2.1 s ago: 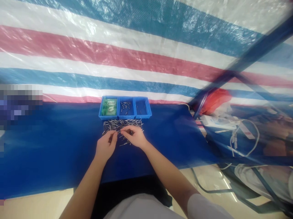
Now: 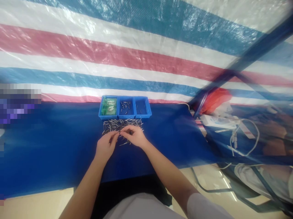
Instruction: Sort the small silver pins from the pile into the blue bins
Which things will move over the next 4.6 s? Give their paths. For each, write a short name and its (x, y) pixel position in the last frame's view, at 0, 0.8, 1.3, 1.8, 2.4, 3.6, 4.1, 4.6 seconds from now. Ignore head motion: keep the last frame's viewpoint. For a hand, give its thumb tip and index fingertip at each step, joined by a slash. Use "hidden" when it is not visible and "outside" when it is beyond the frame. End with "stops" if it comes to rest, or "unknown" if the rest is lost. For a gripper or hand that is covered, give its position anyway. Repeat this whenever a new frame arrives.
small silver pin: (119, 132) (121, 133) (122, 132) (128, 125) (130, 122) hidden hidden hidden
right hand: (121, 134)/(120, 133) (123, 131)/(124, 136) (123, 130)/(126, 138) (128, 125)/(129, 127) (131, 122)/(131, 122) (132, 123)/(130, 120) (125, 130)/(123, 127) (121, 136)/(121, 131)

